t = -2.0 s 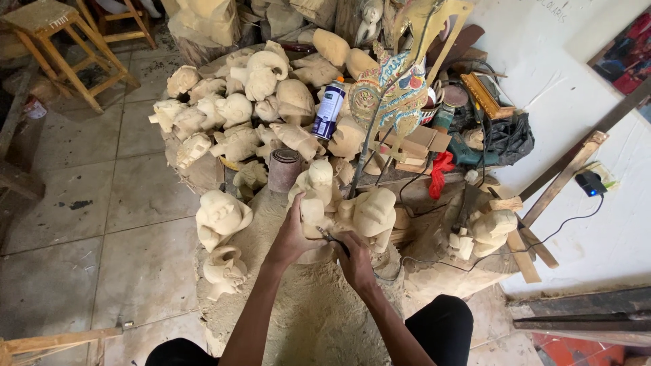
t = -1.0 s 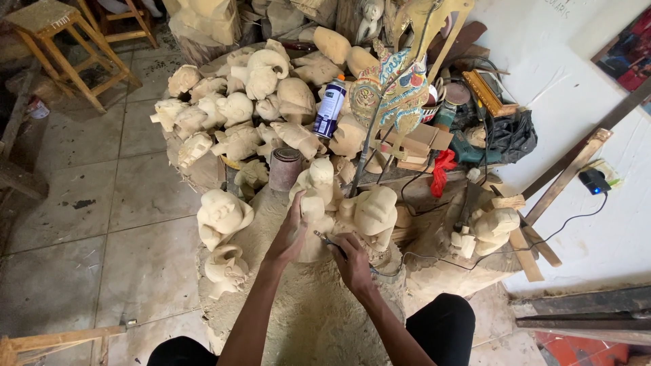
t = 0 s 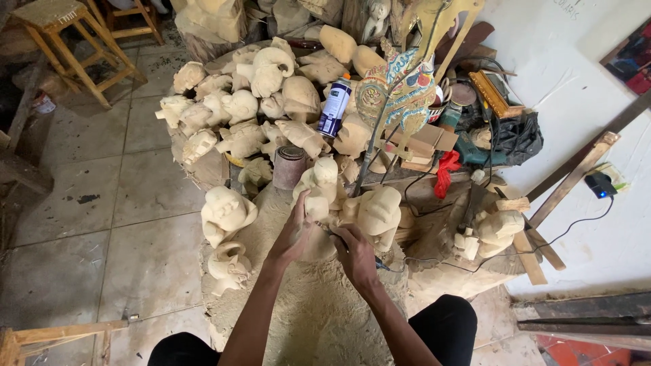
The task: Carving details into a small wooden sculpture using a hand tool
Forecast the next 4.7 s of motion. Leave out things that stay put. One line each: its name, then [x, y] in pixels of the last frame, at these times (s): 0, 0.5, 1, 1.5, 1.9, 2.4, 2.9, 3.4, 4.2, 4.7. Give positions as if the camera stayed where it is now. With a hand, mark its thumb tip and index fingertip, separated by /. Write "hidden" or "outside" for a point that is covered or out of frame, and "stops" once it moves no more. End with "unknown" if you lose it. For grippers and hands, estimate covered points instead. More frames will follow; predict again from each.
block-headed wooden sculpture: [317, 225] [316, 224] [315, 224] [315, 222] [315, 223] [316, 229] [311, 226] [289, 212] stops
black rotary carving tool: [340, 241] [337, 239] [332, 236] [330, 235] [333, 240] [351, 237] [362, 222] [352, 229] [347, 228] [341, 231]
left hand: [311, 210]/[311, 185] [311, 203]/[315, 188] [313, 203]/[315, 190] [310, 202]/[313, 190] [311, 203]/[313, 190] [313, 211]/[311, 194] [321, 232]/[304, 201] [299, 216]/[283, 184] [304, 218]/[277, 192] [301, 217]/[276, 194]
right hand: [332, 237]/[332, 233] [327, 236]/[328, 234] [321, 233]/[322, 230] [317, 235]/[320, 230] [323, 239]/[324, 237] [338, 237]/[342, 238] [355, 230]/[361, 215] [355, 249]/[354, 217] [355, 251]/[345, 215] [358, 259]/[342, 226]

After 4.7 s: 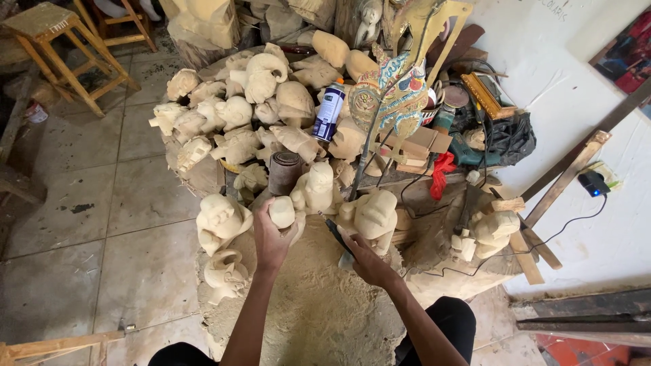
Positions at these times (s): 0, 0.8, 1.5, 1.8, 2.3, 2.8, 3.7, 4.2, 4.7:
black rotary carving tool: [338, 235] [337, 243] [346, 240] stops
round-headed wooden figure sculpture: [316, 188] [316, 188] [316, 188] [316, 188] [321, 182] [322, 178] [349, 229] [332, 266] [325, 268]
left hand: [297, 222]/[272, 199] [297, 222]/[273, 200] [297, 221]/[273, 200] [305, 215]/[280, 191] [331, 199]/[310, 169] [334, 194]/[310, 160] [350, 261]/[334, 208] [331, 292]/[320, 248] [293, 241]/[255, 210]
right hand: [355, 263]/[339, 230] [353, 262]/[340, 243] [330, 216]/[332, 184] [313, 207]/[333, 162] [315, 205]/[331, 169] [324, 192]/[332, 168] [349, 234]/[367, 205] [328, 275]/[346, 243] [350, 269]/[346, 238]

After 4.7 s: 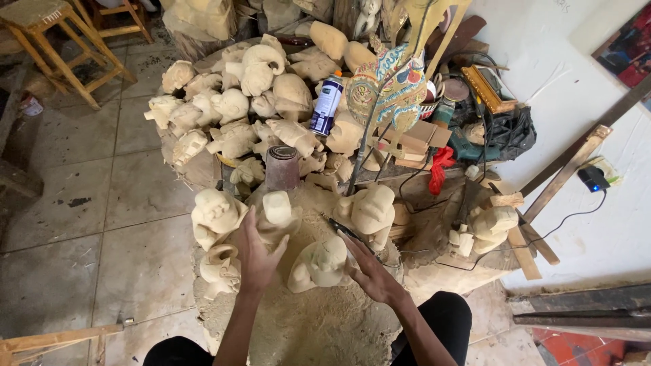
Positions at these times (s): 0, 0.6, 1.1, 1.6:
block-headed wooden sculpture: [278, 217] [295, 202] [321, 184] [325, 182]
left hand: [288, 237]/[250, 205] [305, 212]/[281, 186] [328, 194]/[309, 168] [330, 192]/[311, 166]
right hand: [346, 265]/[342, 234] [355, 236]/[348, 213] [363, 252]/[351, 242] [356, 265]/[354, 256]

